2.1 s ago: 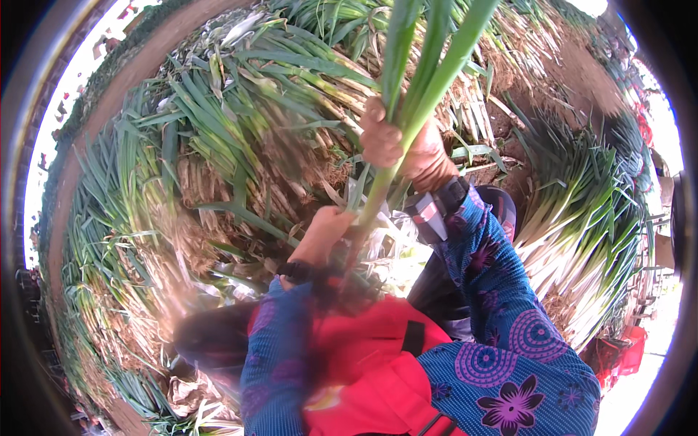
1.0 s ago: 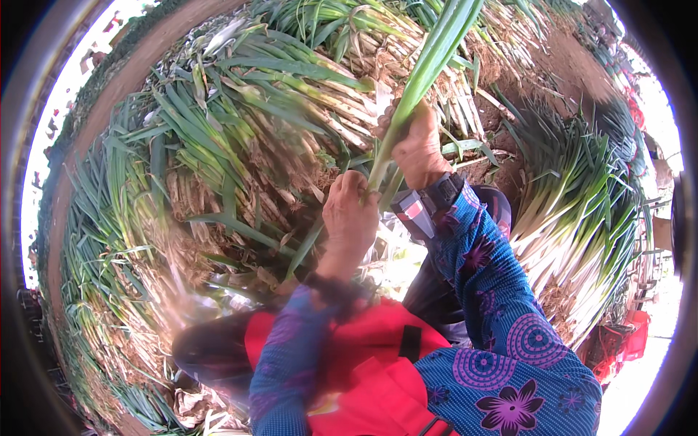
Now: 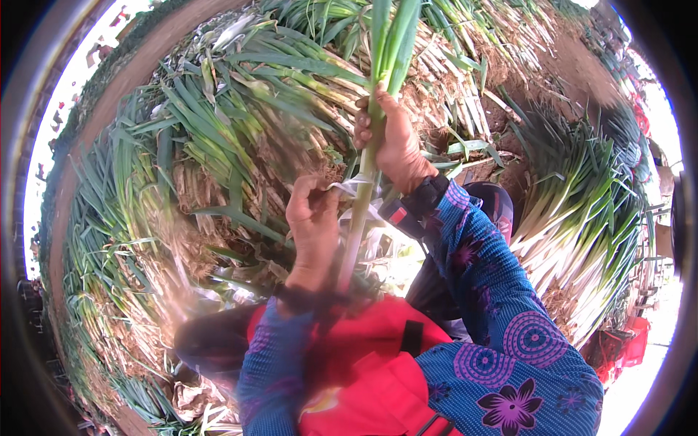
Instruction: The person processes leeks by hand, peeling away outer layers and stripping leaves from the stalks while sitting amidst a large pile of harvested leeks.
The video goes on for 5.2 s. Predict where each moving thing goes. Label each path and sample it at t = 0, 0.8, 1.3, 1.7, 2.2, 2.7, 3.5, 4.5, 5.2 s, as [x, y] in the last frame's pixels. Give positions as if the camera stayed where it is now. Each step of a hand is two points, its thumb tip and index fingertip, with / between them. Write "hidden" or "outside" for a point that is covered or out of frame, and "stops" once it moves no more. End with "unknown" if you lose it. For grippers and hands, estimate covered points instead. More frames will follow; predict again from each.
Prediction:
leek with long white stalk: [369, 163] [369, 142] [382, 145] [393, 143] [398, 130] [405, 145] [405, 165] [401, 171] [402, 184]
left hand: [336, 192]/[328, 185] [352, 178]/[349, 156] [373, 204]/[380, 200] [287, 264]/[289, 261] [329, 203]/[326, 188] [362, 206]/[359, 200] [332, 213]/[341, 214] [374, 229]/[377, 218] [355, 220]/[363, 221]
right hand: [380, 89]/[363, 106] [388, 90]/[380, 96] [408, 84]/[400, 93] [467, 71]/[451, 80] [469, 65]/[438, 76] [463, 65]/[427, 81] [486, 71]/[453, 91] [471, 71]/[432, 92] [486, 80]/[439, 105]

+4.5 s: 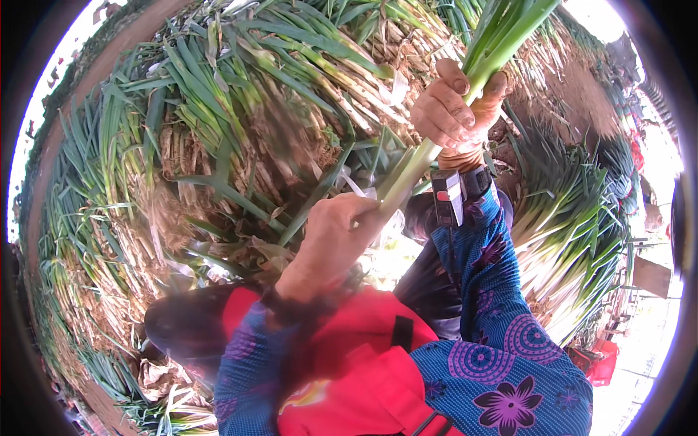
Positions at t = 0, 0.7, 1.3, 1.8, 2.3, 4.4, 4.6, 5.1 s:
leek with long white stalk: [419, 161] [421, 175] [424, 158] [426, 146] [426, 148] hidden hidden hidden
left hand: [376, 217]/[380, 206] [353, 205]/[362, 208] [229, 225]/[233, 228] [294, 222]/[285, 178] [260, 219]/[258, 217] [304, 265]/[306, 251] [308, 275]/[315, 259] [197, 191]/[194, 182]
right hand: [509, 78]/[469, 89] [521, 90]/[475, 102] [548, 76]/[514, 70] [530, 82]/[503, 76] [522, 86]/[503, 88] [509, 164]/[508, 164] [484, 113]/[475, 108] [300, 121]/[299, 127]

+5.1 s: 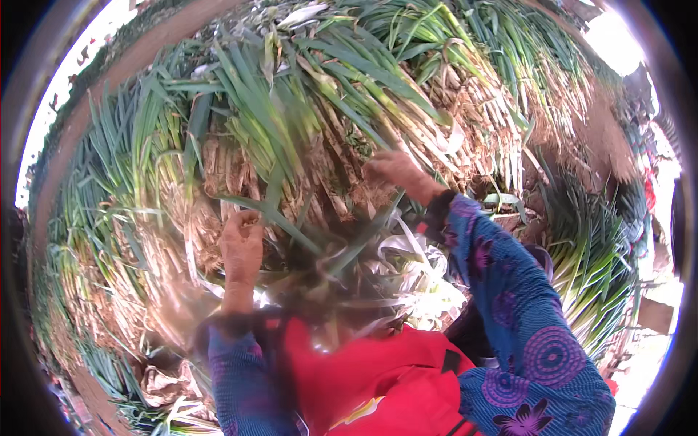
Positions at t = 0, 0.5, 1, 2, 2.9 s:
leek with brown outer skin: hidden [277, 140] [267, 154] [395, 268] [353, 256]
left hand: [259, 219]/[256, 208] [234, 216]/[232, 206] [250, 213]/[252, 208] [379, 189]/[373, 175] [379, 193]/[364, 181]
right hand: [373, 162]/[368, 166] [329, 221]/[329, 214] [329, 209]/[327, 218] [455, 331]/[457, 312] [405, 287]/[407, 269]

